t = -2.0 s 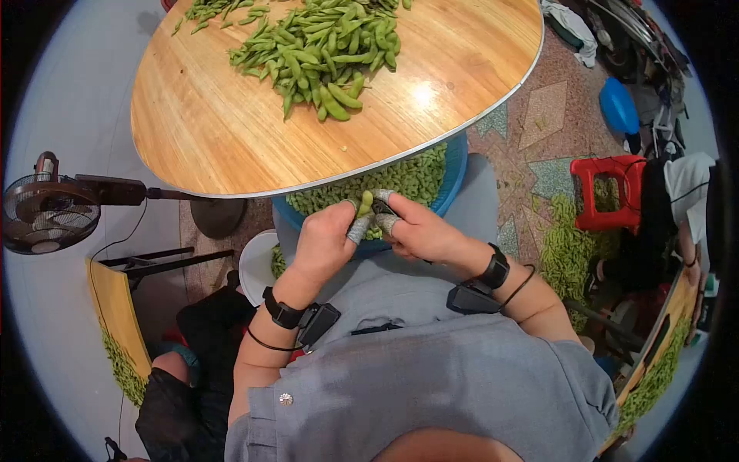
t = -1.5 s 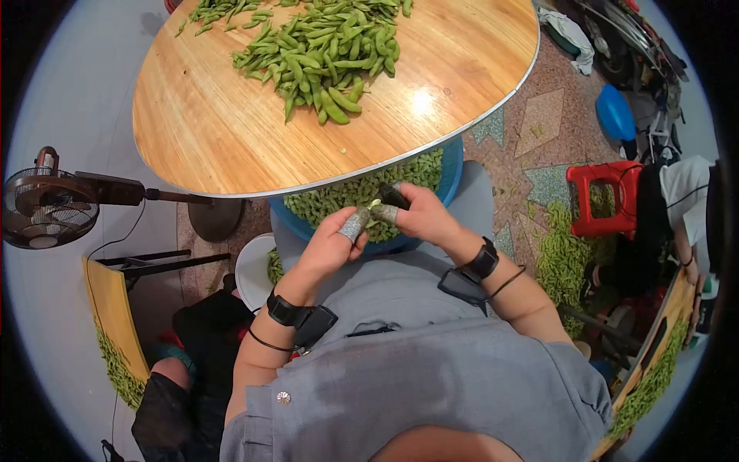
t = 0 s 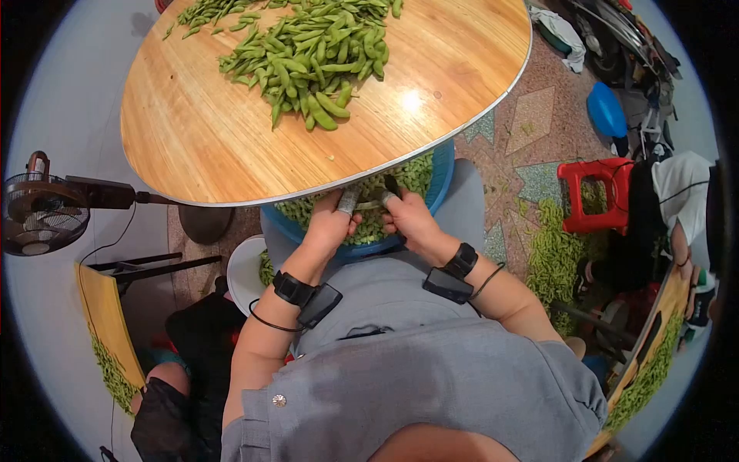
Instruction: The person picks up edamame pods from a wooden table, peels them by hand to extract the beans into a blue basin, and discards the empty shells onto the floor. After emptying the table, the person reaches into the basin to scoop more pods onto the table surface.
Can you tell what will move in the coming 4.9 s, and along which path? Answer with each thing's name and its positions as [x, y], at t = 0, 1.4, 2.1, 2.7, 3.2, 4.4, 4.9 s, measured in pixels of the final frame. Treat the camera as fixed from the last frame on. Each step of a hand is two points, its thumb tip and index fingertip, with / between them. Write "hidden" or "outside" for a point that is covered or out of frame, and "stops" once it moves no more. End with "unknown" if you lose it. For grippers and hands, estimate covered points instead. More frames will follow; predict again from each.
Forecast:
small black peeling knife: [391, 185] [380, 190] [412, 188] [419, 214] [275, 281] [364, 197] [360, 210]
green edamame pod: [368, 204] [365, 210] [345, 215] hidden hidden hidden hidden
green edamame pod: [333, 106] [333, 106] [333, 106] [333, 106] [333, 106] [342, 195] [338, 201]
left hand: [349, 204]/[357, 198] [349, 212]/[353, 213] [332, 215]/[340, 215] [249, 287]/[251, 285] [233, 264]/[231, 259] [330, 208]/[343, 196] [334, 220]/[341, 206]
right hand: [382, 195]/[377, 197] [371, 207]/[365, 203] [400, 196]/[399, 198] [403, 226]/[400, 217] [295, 287]/[271, 268] [374, 218]/[352, 195] [366, 234]/[345, 216]

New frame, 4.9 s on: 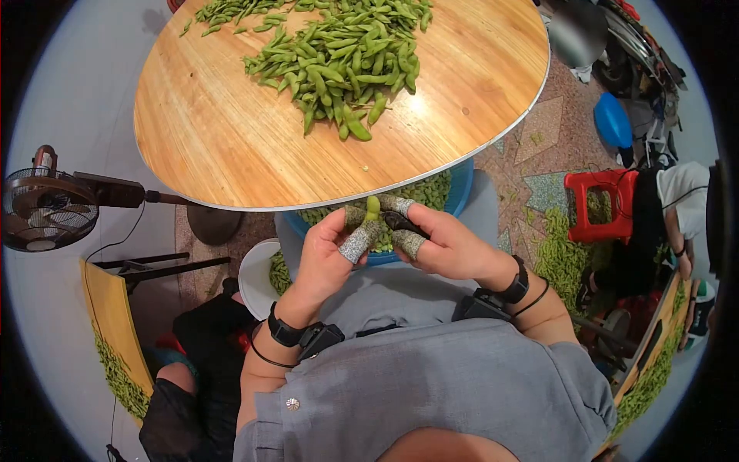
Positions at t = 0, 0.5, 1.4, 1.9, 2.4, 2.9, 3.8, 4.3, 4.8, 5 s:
small black peeling knife: [398, 221] [394, 226] [396, 214] [404, 210] [407, 198] [388, 99] [405, 205] [405, 215] [405, 216] [409, 222]
green edamame pod: [372, 210] [370, 219] [380, 225] [369, 226] [382, 218] hidden hidden hidden hidden hidden
green edamame pod: [376, 110] [376, 110] [376, 110] [376, 110] [376, 110] [374, 112] [381, 192] [383, 212] [380, 207] [383, 214]
left hand: [372, 230]/[378, 216] [363, 234]/[370, 232] [367, 244]/[375, 245] [357, 243]/[359, 244] [381, 237]/[388, 231] [265, 277]/[255, 277] [380, 212]/[382, 207] [383, 230]/[377, 215] [375, 216]/[375, 213] [373, 228]/[381, 229]
right hand: [404, 244]/[382, 226] [403, 242]/[374, 225] [391, 235]/[402, 218] [411, 223]/[410, 211] [398, 211]/[400, 219] [389, 107]/[393, 96] [418, 227]/[394, 190] [407, 231]/[386, 222] [408, 233]/[388, 222] [409, 238]/[396, 233]

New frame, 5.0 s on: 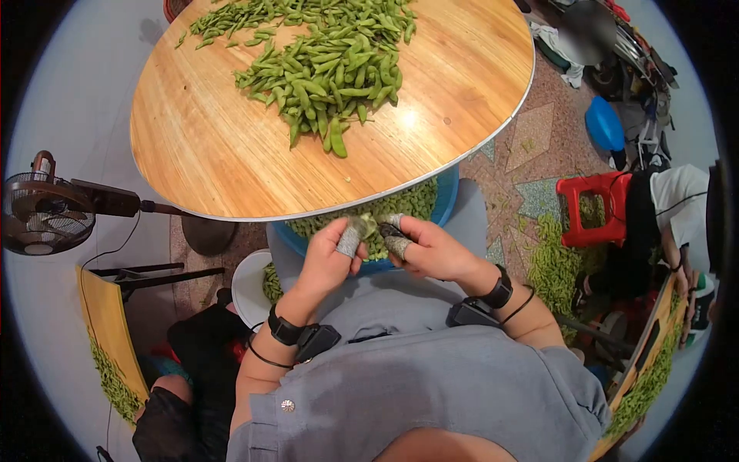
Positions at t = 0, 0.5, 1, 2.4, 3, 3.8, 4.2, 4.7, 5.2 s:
small black peeling knife: [390, 231] [389, 217] [412, 208] [386, 198] [388, 218] [384, 221] [385, 229] [379, 217] [387, 220]
green edamame pod: [366, 223] [375, 242] [366, 219] hidden hidden hidden hidden hidden hidden
green edamame pod: [337, 140] [337, 140] [337, 140] [360, 200] [363, 213] [364, 218] [362, 230] [362, 236] [368, 232]
left hand: [356, 237]/[364, 238] [369, 235]/[376, 242] [360, 221]/[373, 218] [348, 223]/[358, 226] [354, 236]/[360, 216] [354, 233]/[349, 232] [356, 249]/[365, 242] [352, 252]/[362, 250] [357, 243]/[364, 244]
right hand: [390, 246]/[378, 241] [380, 231]/[380, 234] [399, 219]/[399, 217] [382, 210]/[366, 188] [395, 237]/[374, 231] [391, 244]/[370, 231] [392, 246]/[372, 236] [380, 234]/[383, 218] [378, 230]/[382, 238]

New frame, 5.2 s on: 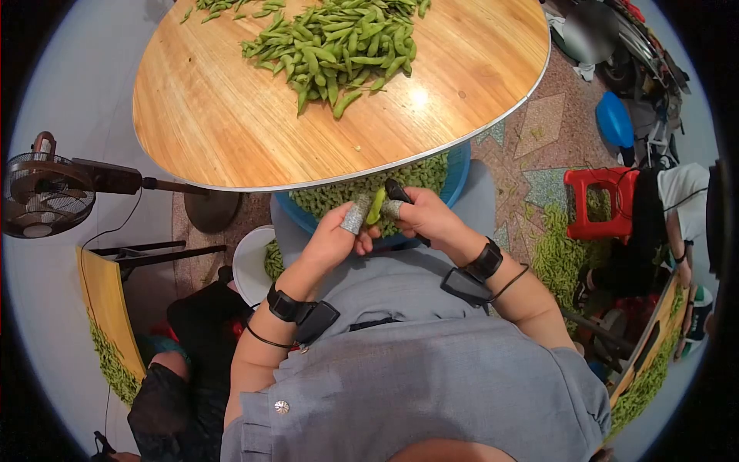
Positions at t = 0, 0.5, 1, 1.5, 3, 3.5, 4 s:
small black peeling knife: [397, 193] [403, 202] [394, 157] [389, 135] [391, 189] [396, 187] [391, 200]
green edamame pod: [376, 206] [381, 215] [284, 263] hidden hidden hidden hidden
green edamame pod: [345, 103] [345, 103] [345, 103] [355, 143] [370, 188] [369, 204] [371, 218]
left hand: [364, 217]/[372, 218] [369, 228]/[380, 230] [267, 270]/[262, 275] [321, 164]/[321, 145] [363, 195]/[360, 192] [362, 220]/[364, 226] [358, 231]/[361, 236]
right hand: [387, 204]/[391, 212] [389, 213]/[384, 214] [382, 174]/[393, 164] [385, 145]/[381, 123] [397, 208]/[372, 198] [385, 200]/[380, 188] [379, 216]/[387, 216]

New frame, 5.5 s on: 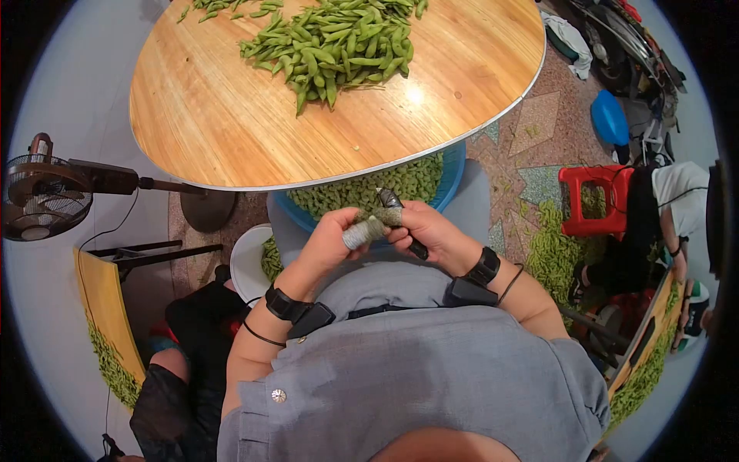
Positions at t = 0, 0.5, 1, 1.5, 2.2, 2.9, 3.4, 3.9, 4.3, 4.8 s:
small black peeling knife: [393, 203] [402, 202] [391, 201] [388, 195] [396, 189] [378, 195] [418, 151] [364, 83] [436, 99] [562, 165]
green edamame pod: [372, 219] [377, 224] [376, 206] [375, 223] [372, 194] [350, 213] hidden hidden hidden hidden
thin bean stem: [366, 87] [366, 87] [366, 87] [366, 87] [366, 87] [366, 87] [366, 87] [355, 91] [404, 89] hidden
left hand: [373, 221]/[378, 231] [356, 214]/[365, 220] [362, 230]/[371, 230] [366, 225]/[373, 232] [354, 200]/[360, 213] [348, 204]/[359, 208] [253, 269]/[246, 253] [246, 230]/[234, 211] [292, 71]/[298, 49] [297, 76]/[308, 56]
right hand: [384, 211]/[381, 215] [388, 210]/[390, 215] [384, 215]/[386, 204] [377, 204]/[380, 214] [390, 204]/[384, 198] [376, 205]/[376, 192] [435, 166]/[434, 150] [371, 91]/[377, 83] [424, 107]/[430, 94] [553, 168]/[563, 170]

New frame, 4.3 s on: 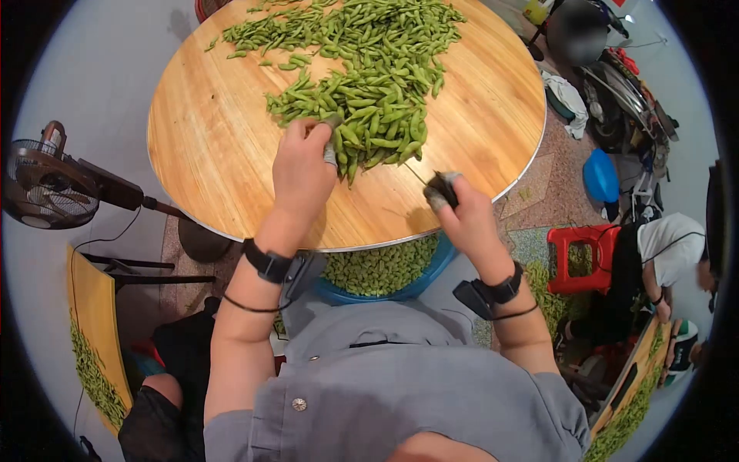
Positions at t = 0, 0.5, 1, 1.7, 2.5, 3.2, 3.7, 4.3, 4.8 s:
small black peeling knife: [445, 189] [547, 242] [429, 198] [410, 212] [394, 251] [382, 281] [371, 264] [390, 260] [400, 262]
green edamame pod: hidden hidden [375, 177] [365, 174] [374, 248] [363, 279] [362, 281] [371, 278] [338, 260]
left hand: [322, 148]/[330, 128] [325, 151]/[337, 134] [355, 175]/[368, 162] [373, 200]/[381, 190] [371, 267]/[369, 255] [349, 281]/[361, 282] [352, 295]/[361, 293] [368, 287]/[374, 288] [331, 281]/[332, 282]
right hand: [434, 197]/[439, 185] [538, 245]/[547, 246] [406, 207]/[416, 182] [401, 226]/[399, 203] [400, 264]/[373, 245] [386, 292]/[369, 280] [376, 279]/[379, 262] [376, 274]/[379, 272] [396, 270]/[399, 260]

